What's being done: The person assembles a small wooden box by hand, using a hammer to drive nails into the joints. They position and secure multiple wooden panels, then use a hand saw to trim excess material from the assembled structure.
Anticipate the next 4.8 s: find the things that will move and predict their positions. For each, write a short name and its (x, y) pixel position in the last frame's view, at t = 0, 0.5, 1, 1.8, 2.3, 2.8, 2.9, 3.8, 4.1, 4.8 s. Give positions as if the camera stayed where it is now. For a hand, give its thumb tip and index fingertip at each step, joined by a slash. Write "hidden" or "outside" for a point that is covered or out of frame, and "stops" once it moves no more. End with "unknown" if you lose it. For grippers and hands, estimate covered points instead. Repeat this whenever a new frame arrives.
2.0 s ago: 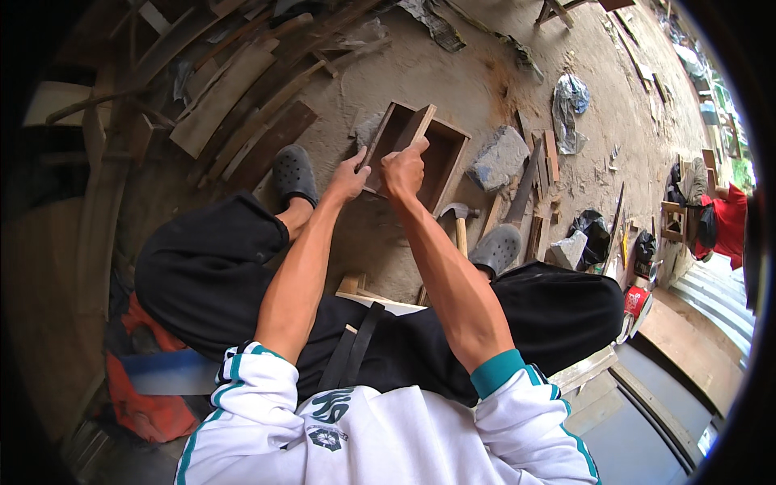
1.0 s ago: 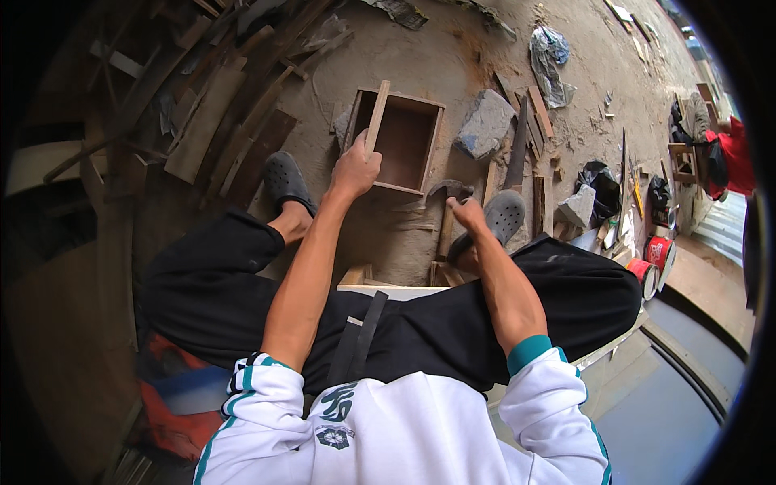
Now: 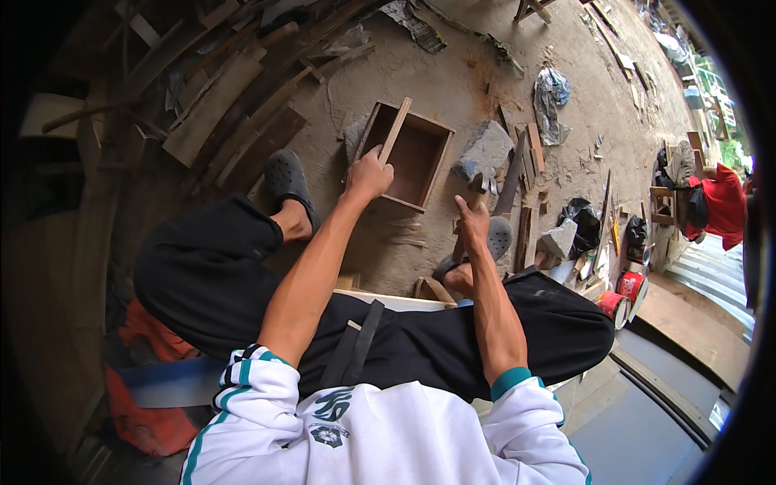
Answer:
claw hammer: (475, 204) (444, 147) (441, 126) (432, 119) (424, 133) (440, 143) (445, 146) (471, 150) (465, 192) (463, 215)
left hand: (386, 166)/(380, 145) (387, 174)/(378, 150) (387, 175)/(376, 161) (388, 176)/(378, 162) (388, 175)/(379, 162) (389, 176)/(378, 166) (392, 176)/(375, 163) (338, 135)/(340, 140) (327, 156)/(329, 163) (366, 151)/(359, 155)
right hand: (457, 197)/(465, 207) (430, 149)/(435, 157) (435, 135)/(435, 133) (422, 127)/(428, 119) (420, 139)/(426, 134) (428, 144)/(433, 146) (434, 144)/(437, 150) (456, 148)/(461, 157) (453, 189)/(461, 199) (471, 188)/(477, 202)

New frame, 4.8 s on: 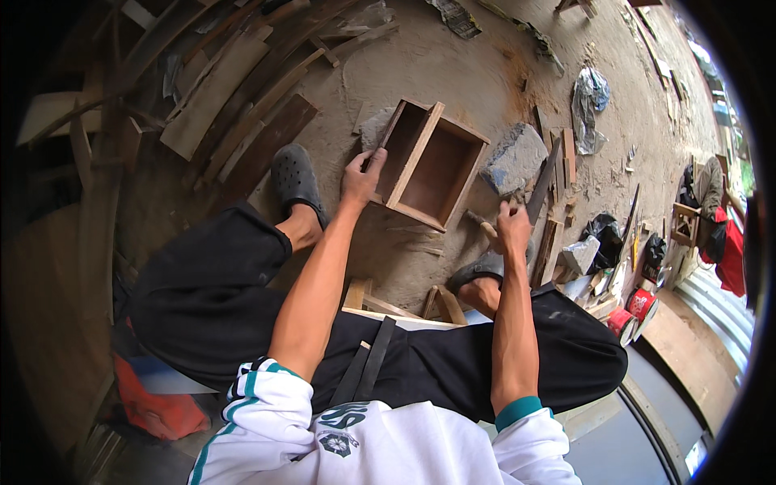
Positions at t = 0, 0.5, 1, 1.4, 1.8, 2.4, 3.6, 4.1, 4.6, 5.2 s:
open wooden box: (427, 166) (429, 158) (419, 154) (408, 161) (424, 166) (424, 166) (391, 184) (405, 161) (405, 165) (411, 161)
brown wooden panel: (415, 155) (421, 149) (436, 165) (473, 172) (508, 200) (461, 240) (448, 238) stops
claw hammer: (487, 228) (518, 203) (518, 203) (518, 203) (518, 203) (518, 203) (518, 203) (518, 203) (521, 198) (518, 208)
left hand: (386, 152)/(378, 152) (390, 156)/(382, 152) (390, 156)/(381, 154) (374, 145)/(376, 146) (326, 143)/(360, 139) (364, 171)/(365, 179) (405, 183)/(358, 140) (412, 149)/(377, 116) (414, 152)/(376, 114) (434, 154)/(377, 128)
right hand: (500, 201)/(503, 215) (402, 168)/(417, 160) (436, 188)/(440, 172) (475, 212)/(477, 183) (524, 221)/(515, 206) (462, 243)/(460, 247) (415, 221)/(402, 221) (426, 204)/(412, 218) (501, 202)/(515, 198) (511, 203)/(511, 192)

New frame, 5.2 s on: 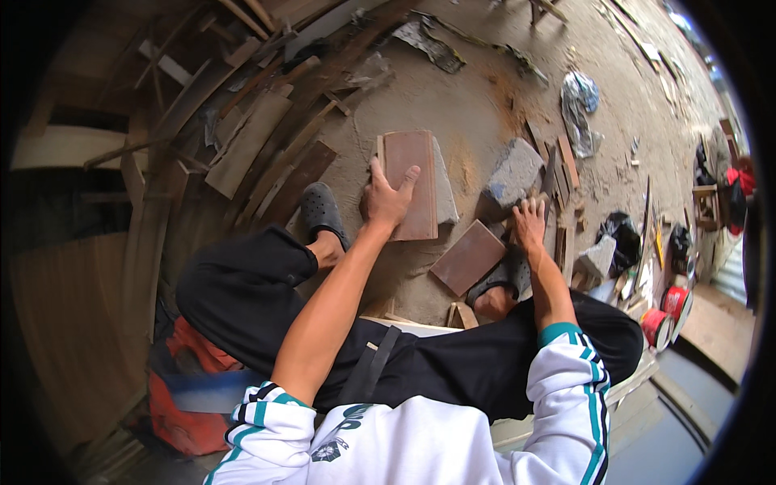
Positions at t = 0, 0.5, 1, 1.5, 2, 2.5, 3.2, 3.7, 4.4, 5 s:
open wooden box: (409, 184) (417, 182) (418, 181) (426, 181) (424, 182) (424, 179) (420, 178) stops
claw hammer: (521, 218) (522, 228) (466, 131) (450, 134) (405, 143) (447, 124) (430, 134) (447, 138) (438, 134) (411, 134)
right hand: (519, 217)/(517, 207) (522, 230)/(536, 228) (460, 148)/(471, 152) (448, 148)/(465, 160) (413, 151)/(431, 157) (443, 142)/(458, 157) (433, 151)/(451, 160) (446, 150)/(464, 163) (437, 148)/(458, 158) (417, 151)/(439, 161)

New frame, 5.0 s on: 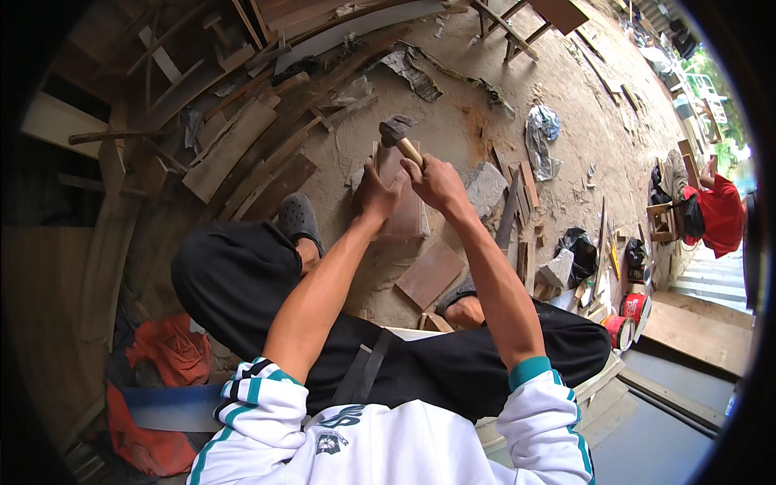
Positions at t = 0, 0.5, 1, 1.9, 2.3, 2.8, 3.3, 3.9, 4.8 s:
open wooden box: (398, 192) (399, 189) (396, 191) (375, 205) (379, 195) (381, 207) (420, 233) (414, 248) (423, 220)
claw hammer: (406, 147) (425, 151) (464, 254) (464, 261) (469, 250) (483, 250) (499, 254) stops
left hand: (407, 178)/(369, 162) (410, 175)/(367, 160) (425, 193)/(368, 147) (332, 207)/(317, 169) (318, 203)/(320, 166) (310, 214)/(305, 165) (365, 234)/(368, 168) (376, 241)/(386, 190) (400, 218)/(387, 190)
right hand: (405, 165)/(422, 175) (424, 165)/(438, 179) (454, 254)/(457, 266) (458, 247)/(457, 249) (462, 244)/(461, 245) (493, 239)/(500, 244) (458, 209)/(475, 182) (447, 231)/(448, 214) (458, 216)/(459, 214)

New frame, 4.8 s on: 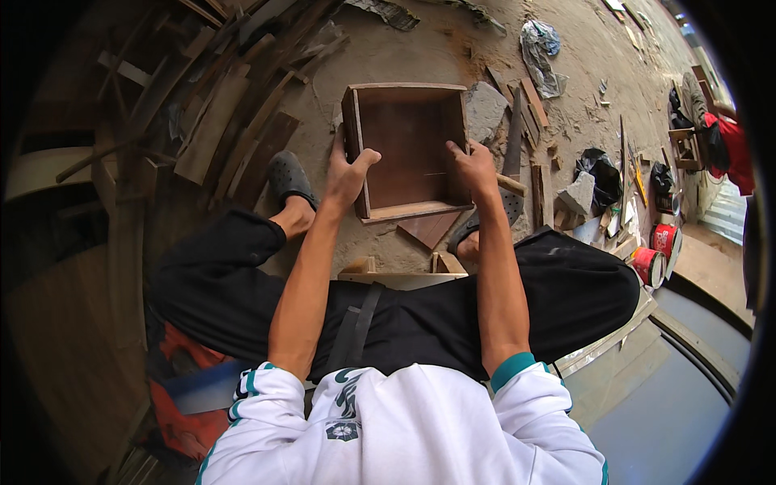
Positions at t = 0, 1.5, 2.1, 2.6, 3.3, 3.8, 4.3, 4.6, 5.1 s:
open wooden box: (407, 152) (378, 140) (382, 152) (386, 147) (397, 148) stops
hand saw with wooden handle: (513, 145) (513, 145) (509, 154) (533, 137) (550, 107) (384, 131) (377, 143) (372, 132) (381, 136)
left hand: (375, 154)/(360, 126) (365, 155)/(367, 163) (383, 177)/(385, 185) (389, 133)/(371, 122) (356, 167)/(346, 159) (358, 169)/(333, 149) (358, 117)/(353, 108) (368, 116)/(364, 112) (364, 116)/(362, 109)
right hand: (449, 142)/(452, 139) (540, 195)/(538, 195) (497, 202)/(514, 212) (541, 185)/(541, 189) (593, 149)/(587, 158) (446, 164)/(450, 175) (402, 196)/(411, 195) (400, 204)/(410, 205) (402, 217)/(412, 216)

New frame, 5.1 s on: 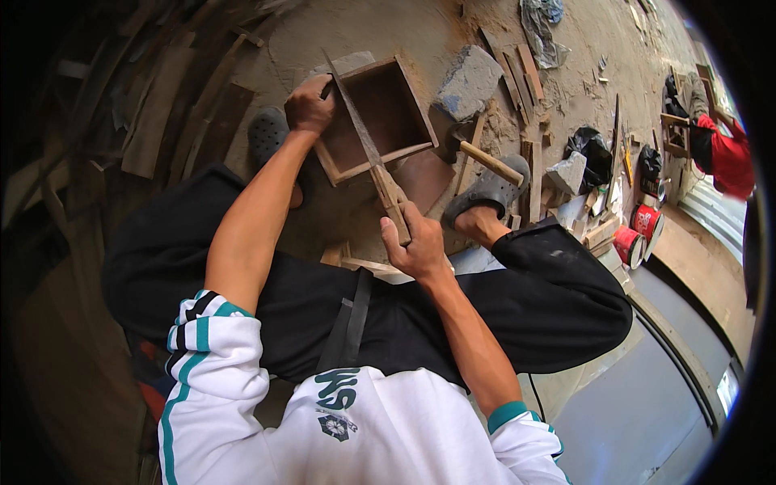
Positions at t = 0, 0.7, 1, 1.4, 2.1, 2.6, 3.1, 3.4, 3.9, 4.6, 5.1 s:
hand saw with wooden handle: (365, 138) (366, 140) (365, 140) (366, 143) (365, 145) (362, 123) (371, 152) (369, 144) (375, 147) (380, 136) (379, 132)
right hand: (386, 220)/(397, 217) (384, 218)/(392, 206) (381, 219)/(394, 216) (381, 222)/(396, 221) (381, 222)/(388, 215) (378, 198)/(379, 184) (389, 223)/(389, 212) (387, 216)/(389, 207) (393, 215)/(396, 213) (402, 203)/(404, 210) (399, 200)/(401, 208)

